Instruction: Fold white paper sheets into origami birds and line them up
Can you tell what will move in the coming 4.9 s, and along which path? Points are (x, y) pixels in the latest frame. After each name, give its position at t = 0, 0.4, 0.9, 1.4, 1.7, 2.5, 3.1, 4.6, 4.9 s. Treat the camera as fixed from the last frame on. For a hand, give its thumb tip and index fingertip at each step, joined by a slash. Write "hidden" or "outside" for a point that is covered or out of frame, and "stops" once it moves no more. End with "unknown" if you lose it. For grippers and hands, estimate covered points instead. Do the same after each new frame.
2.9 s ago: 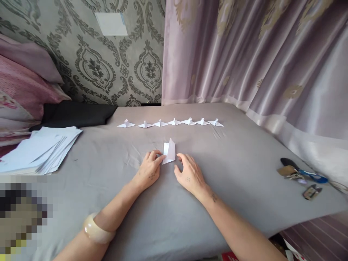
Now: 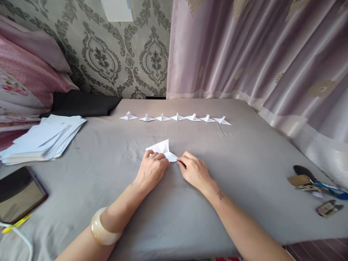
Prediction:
partly folded white paper: (163, 151) (162, 150) (162, 149) (162, 149) (162, 149) (161, 149) (161, 149) (171, 148) (169, 149)
left hand: (168, 160)/(165, 166) (168, 158)/(165, 164) (167, 156)/(165, 162) (167, 155)/(164, 161) (167, 155)/(164, 160) (167, 156)/(164, 161) (167, 156)/(165, 160) (162, 158)/(170, 155) (158, 161)/(161, 160)

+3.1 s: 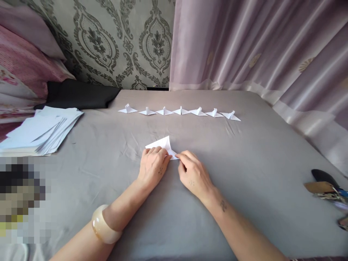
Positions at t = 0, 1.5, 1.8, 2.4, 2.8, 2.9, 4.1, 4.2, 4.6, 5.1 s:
partly folded white paper: (163, 147) (173, 146) (171, 147) (170, 146) (168, 144) stops
left hand: (169, 155)/(166, 159) (163, 157)/(172, 154) (158, 160)/(162, 159) (159, 159)/(160, 160) (157, 157)/(160, 160) (157, 157)/(159, 159) (156, 156)/(157, 160) (155, 157)/(156, 160) (156, 152)/(163, 152) (156, 163)/(169, 160)
right hand: (184, 163)/(175, 159) (179, 162)/(177, 165) (179, 165)/(175, 167) (170, 157)/(171, 160) (169, 153)/(171, 158) (169, 154)/(172, 159) (168, 153)/(172, 156) (168, 153)/(171, 156) (170, 154)/(170, 153) (173, 153)/(175, 159)

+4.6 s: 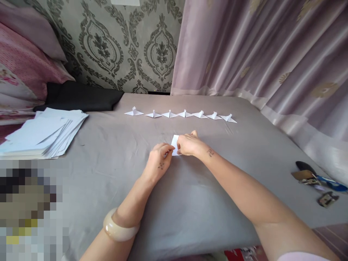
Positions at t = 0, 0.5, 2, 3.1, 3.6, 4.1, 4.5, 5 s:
left hand: (170, 151)/(175, 151) (169, 161)/(180, 159) (168, 164)/(180, 158) (170, 154)/(169, 157) (167, 153)/(166, 158) (164, 150)/(163, 155) (166, 151)/(168, 153) (166, 153)/(171, 151)
right hand: (181, 152)/(181, 152) (184, 152)/(186, 157) (186, 163)/(181, 153) (182, 166)/(176, 157) (178, 168)/(175, 155) (176, 168)/(171, 156) (176, 168)/(172, 157) (185, 164)/(180, 159)

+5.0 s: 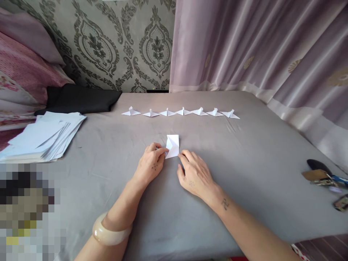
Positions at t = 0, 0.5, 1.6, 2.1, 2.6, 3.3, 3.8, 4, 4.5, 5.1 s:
left hand: (163, 153)/(168, 151) (169, 157)/(173, 155) (179, 158)/(179, 161) (181, 159)/(180, 162) (174, 158)/(173, 160) (173, 152)/(173, 156) stops
right hand: (181, 165)/(177, 160) (185, 162)/(186, 144) (191, 161)/(182, 155) (196, 160)/(188, 160) (190, 163)/(182, 161) (185, 158)/(186, 163) (185, 158)/(186, 162) (185, 158)/(187, 161) (193, 161)/(187, 160) (195, 167)/(182, 158)

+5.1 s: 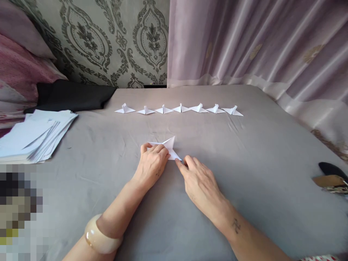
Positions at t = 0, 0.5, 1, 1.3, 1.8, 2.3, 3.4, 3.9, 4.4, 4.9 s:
left hand: (167, 153)/(167, 158) (168, 153)/(167, 158) (168, 154)/(167, 157) (166, 157)/(166, 160) (159, 153)/(159, 153) (156, 153)/(160, 156) (162, 162)/(164, 162) (159, 157)/(161, 160) stops
right hand: (190, 171)/(177, 160) (191, 174)/(177, 160) (193, 172)/(183, 171) (182, 170)/(170, 164) (176, 169)/(171, 164) (176, 165)/(173, 167) (175, 161)/(174, 162) (173, 154)/(177, 162) (173, 154)/(175, 157) (172, 153)/(176, 157)

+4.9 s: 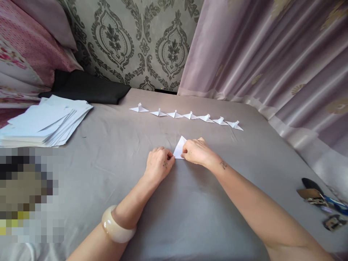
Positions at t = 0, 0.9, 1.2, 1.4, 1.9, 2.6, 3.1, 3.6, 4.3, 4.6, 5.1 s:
left hand: (172, 157)/(172, 161) (167, 157)/(169, 153) (174, 157)/(180, 158) (176, 161)/(184, 160) (175, 163)/(183, 160) (171, 167)/(185, 161) (169, 169)/(185, 166) (172, 169)/(181, 167) (168, 167)/(175, 168) (168, 165)/(173, 168) (166, 155)/(171, 156)
right hand: (184, 154)/(187, 159) (184, 155)/(186, 157) (186, 156)/(184, 154) (187, 155)/(185, 156) (202, 158)/(197, 157) (189, 168)/(185, 158) (185, 170)/(185, 157) (184, 172)/(181, 160) (180, 172)/(177, 159) (177, 172)/(175, 158) (181, 173)/(179, 159)

